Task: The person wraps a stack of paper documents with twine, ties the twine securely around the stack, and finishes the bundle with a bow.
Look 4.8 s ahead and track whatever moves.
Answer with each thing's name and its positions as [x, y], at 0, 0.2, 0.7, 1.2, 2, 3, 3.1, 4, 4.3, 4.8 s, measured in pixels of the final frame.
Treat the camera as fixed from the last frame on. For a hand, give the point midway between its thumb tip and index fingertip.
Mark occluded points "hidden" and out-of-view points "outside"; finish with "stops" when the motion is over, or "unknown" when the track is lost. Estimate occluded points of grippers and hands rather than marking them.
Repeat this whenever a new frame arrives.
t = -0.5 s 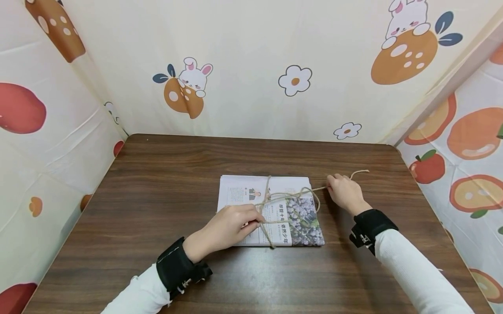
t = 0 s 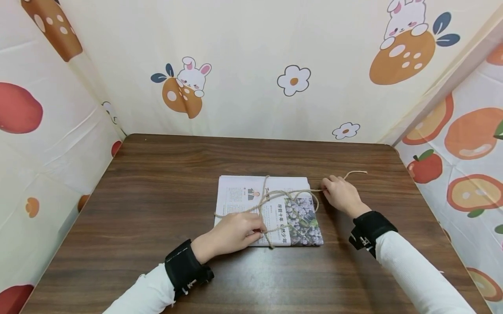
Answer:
left hand: [264, 236] [268, 244] [270, 229] [270, 230] [269, 233] [235, 196] [233, 196] [231, 204] [248, 209] [262, 217]
right hand: [327, 191] [323, 191] [313, 191] [310, 192] [313, 187] [313, 187] [313, 187] [309, 188] [299, 188] [282, 194]

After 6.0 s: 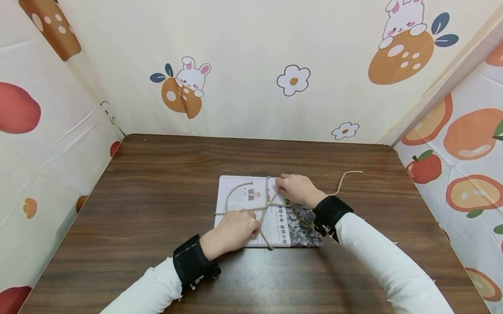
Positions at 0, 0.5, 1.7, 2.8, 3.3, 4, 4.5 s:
left hand: [253, 237] [252, 227] [265, 222] [266, 221] [265, 206] [259, 198] [250, 195]
right hand: [281, 190] [282, 191] [278, 195] [280, 194] [285, 195] [297, 187] [305, 179]

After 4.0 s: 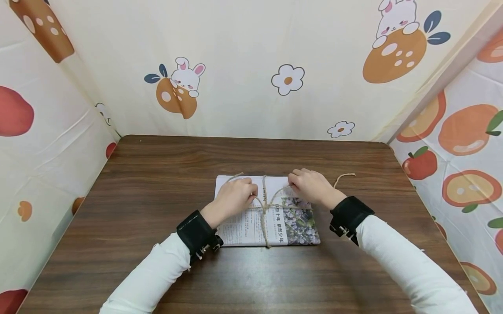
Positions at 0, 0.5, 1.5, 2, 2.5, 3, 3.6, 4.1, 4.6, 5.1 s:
right hand: [293, 186] [301, 178] [292, 175] [277, 182] [268, 192] [251, 213] [258, 203] [269, 199] [270, 204] [270, 204]

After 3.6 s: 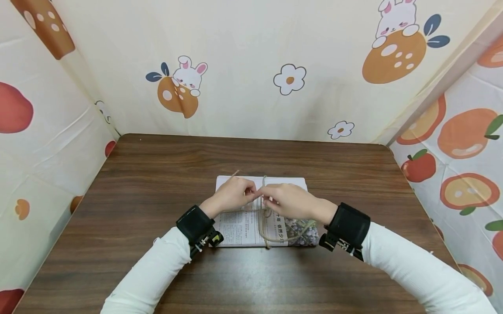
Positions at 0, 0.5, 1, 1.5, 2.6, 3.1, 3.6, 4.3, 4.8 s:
left hand: [255, 197] [256, 197] [256, 197] [264, 194] [264, 199] [262, 205] [257, 209] [255, 211] [252, 210]
right hand: [260, 202] [271, 198] [272, 203] [271, 203] [271, 204] [266, 203] [259, 209] [258, 213] [263, 205]

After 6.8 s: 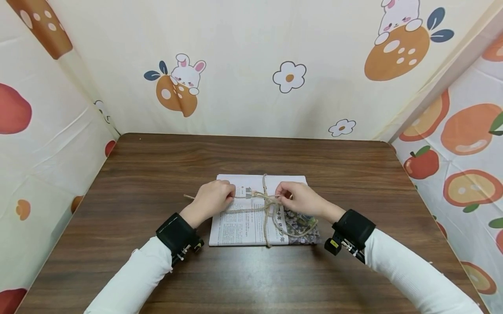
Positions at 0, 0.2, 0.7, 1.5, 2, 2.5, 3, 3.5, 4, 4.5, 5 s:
left hand: [231, 199] [228, 202] [221, 206] [216, 206] [216, 203] [214, 205] [206, 206] [203, 212] [223, 202] [256, 200] [258, 202]
right hand: [278, 200] [280, 197] [283, 194] [288, 192] [293, 186] [298, 190] [310, 190] [313, 194] [300, 196] [280, 212] [281, 215]

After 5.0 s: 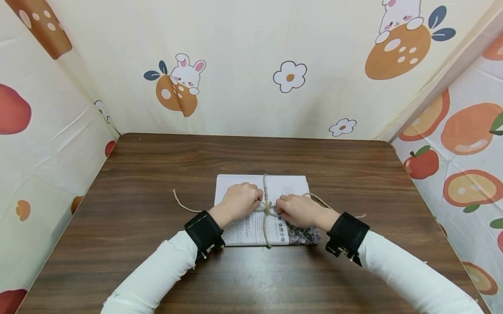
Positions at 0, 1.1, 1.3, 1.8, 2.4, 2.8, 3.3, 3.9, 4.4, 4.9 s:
left hand: [259, 202] [251, 207] [248, 208] [243, 208] [247, 204] [252, 205] [252, 203] [261, 199] [264, 202] [264, 207]
right hand: [282, 214] [293, 200] [295, 201] [298, 201] [293, 203] [289, 206] [287, 200] [289, 191] [278, 189] [269, 193]

